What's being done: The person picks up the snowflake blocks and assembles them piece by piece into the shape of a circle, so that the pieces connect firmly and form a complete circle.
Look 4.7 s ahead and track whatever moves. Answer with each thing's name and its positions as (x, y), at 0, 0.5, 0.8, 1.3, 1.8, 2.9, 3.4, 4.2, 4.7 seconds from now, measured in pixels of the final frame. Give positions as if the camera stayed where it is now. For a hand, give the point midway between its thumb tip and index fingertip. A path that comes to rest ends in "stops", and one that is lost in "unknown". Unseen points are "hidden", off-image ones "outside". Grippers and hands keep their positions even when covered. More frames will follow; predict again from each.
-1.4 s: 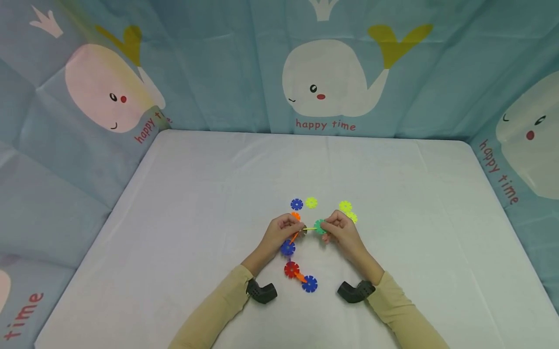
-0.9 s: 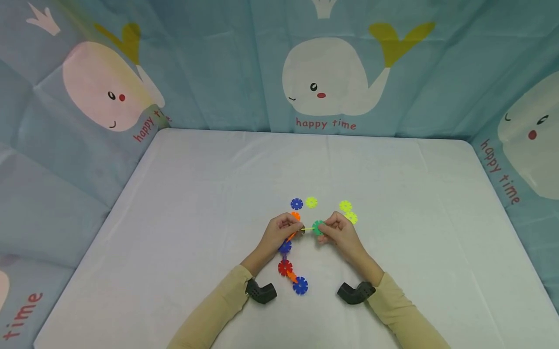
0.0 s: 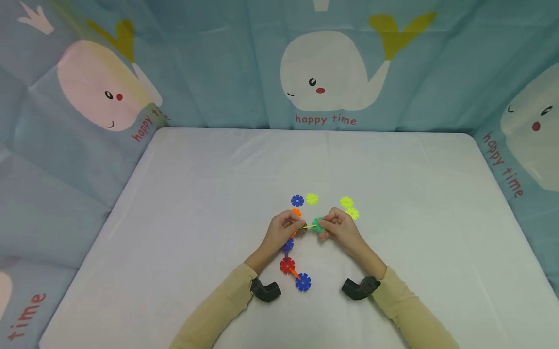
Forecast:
multicolored snowflake block chain: (287, 248) (289, 254) (291, 262) (290, 262) (290, 262) (292, 261) (293, 261) (289, 270) (286, 269)
green snowflake block: (319, 225) (311, 222) (309, 225) (308, 226) (308, 225) (307, 223) (308, 223) (300, 229) (298, 229)
yellow snowflake block: (312, 199) (312, 199) (312, 199) (312, 214) (315, 216) (320, 218) (319, 222) (307, 224) (308, 226)
orange snowflake block: (296, 213) (296, 213) (296, 213) (296, 213) (296, 213) (296, 213) (296, 213) (296, 213) (305, 221)
right hand: (317, 224) (309, 221) (305, 214) (308, 215) (308, 216) (314, 221) (314, 226) (297, 227) (297, 227)

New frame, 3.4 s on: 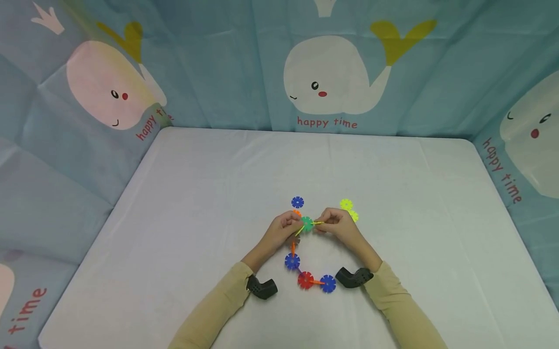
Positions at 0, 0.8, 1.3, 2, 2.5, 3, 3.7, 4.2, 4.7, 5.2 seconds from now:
yellow snowflake block: (319, 223) (307, 225) (308, 227) (307, 227) (306, 224) stops
orange snowflake block: (297, 213) (297, 213) (304, 222) (305, 223) (317, 219) stops
right hand: (313, 227) (297, 228) (297, 227) (302, 227) (315, 215) stops

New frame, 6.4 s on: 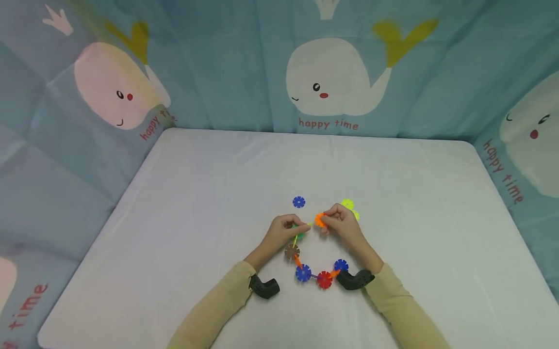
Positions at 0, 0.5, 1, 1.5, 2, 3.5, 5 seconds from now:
multicolored snowflake block chain: (303, 273) (296, 274) (298, 273) (298, 275) (299, 279) (312, 271) (315, 273)
orange snowflake block: (321, 220) (314, 226) (314, 224) (313, 225) (311, 226) (309, 219) (308, 221)
yellow snowflake block: (355, 215) (355, 215) (355, 215) (355, 215) (355, 215) (350, 215) (323, 216)
right hand: (318, 218) (311, 226) (312, 223) (310, 224) (310, 224) (341, 217) (317, 220)

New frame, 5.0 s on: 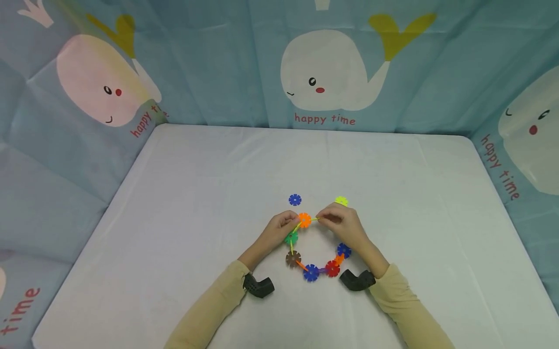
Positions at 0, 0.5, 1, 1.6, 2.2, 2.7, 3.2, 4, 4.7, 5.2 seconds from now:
multicolored snowflake block chain: (311, 272) (311, 273) (313, 275) (314, 276) (311, 279) (312, 278) (330, 258) (326, 265) (325, 270) (316, 277)
yellow snowflake block: (319, 218) (319, 219) (314, 223) (309, 218) (310, 220) (309, 219) (307, 214) (310, 215) (309, 219) (311, 223)
blue snowflake block: (295, 200) (295, 200) (295, 200) (295, 200) (299, 200) (319, 212) (326, 207) (320, 210) (318, 214) (319, 219)
right hand: (313, 220) (313, 221) (310, 225) (329, 204) (301, 212) (313, 212) (324, 205) (316, 206) (314, 212) (314, 216)

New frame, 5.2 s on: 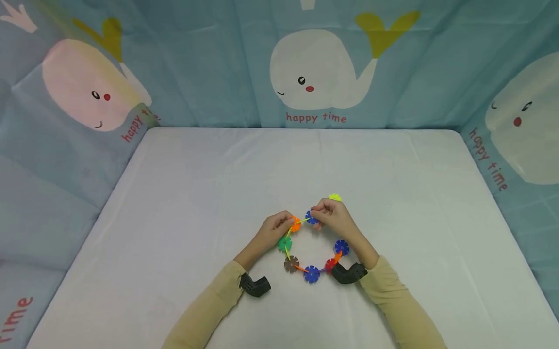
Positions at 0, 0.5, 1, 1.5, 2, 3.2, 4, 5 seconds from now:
multicolored snowflake block chain: (311, 274) (312, 276) (312, 276) (313, 274) (322, 279) (323, 279) (322, 277) (324, 274)
green snowflake block: (285, 243) (285, 245) (286, 243) (286, 242) (284, 262) stops
yellow snowflake block: (288, 233) (289, 235) (290, 233) (290, 231) (285, 251) stops
orange snowflake block: (294, 224) (295, 225) (295, 223) (294, 222) (286, 239) stops
yellow snowflake block: (304, 221) (303, 219) (303, 217) (302, 216) (292, 229) (293, 231) stops
blue snowflake block: (312, 217) (311, 215) (310, 211) (309, 209) (299, 222) (300, 224) stops
yellow snowflake block: (335, 198) (338, 198) (338, 203) (325, 210) (312, 219) (312, 224) (309, 227) (310, 229)
right hand: (307, 214) (319, 200) (332, 205) (322, 213) (309, 222) (311, 227) (307, 232) (321, 234)

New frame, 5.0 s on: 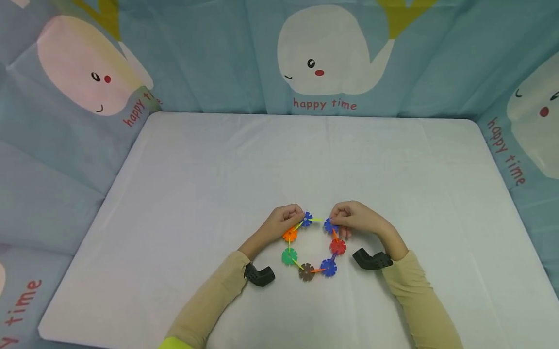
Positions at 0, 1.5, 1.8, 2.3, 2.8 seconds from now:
multicolored snowflake block chain: (328, 267) (327, 264) (328, 261) (304, 204) (303, 202)
green snowflake block: (289, 256) (288, 257) (289, 252) (300, 169) (303, 172)
yellow snowflake block: (289, 245) (287, 246) (289, 242) (309, 164) (312, 170)
orange snowflake block: (290, 235) (288, 235) (290, 231) (318, 162) (320, 169)
yellow snowflake block: (298, 226) (296, 226) (298, 222) (327, 167) (329, 173)
blue snowflake block: (306, 219) (304, 220) (306, 216) (334, 173) (335, 179)
yellow snowflake block: (316, 221) (315, 221) (317, 218) (337, 183) (337, 187)
left hand: (298, 220) (297, 220) (296, 212) (283, 192) (285, 195)
right hand: (326, 226) (317, 220) (320, 216) (336, 192) (336, 195)

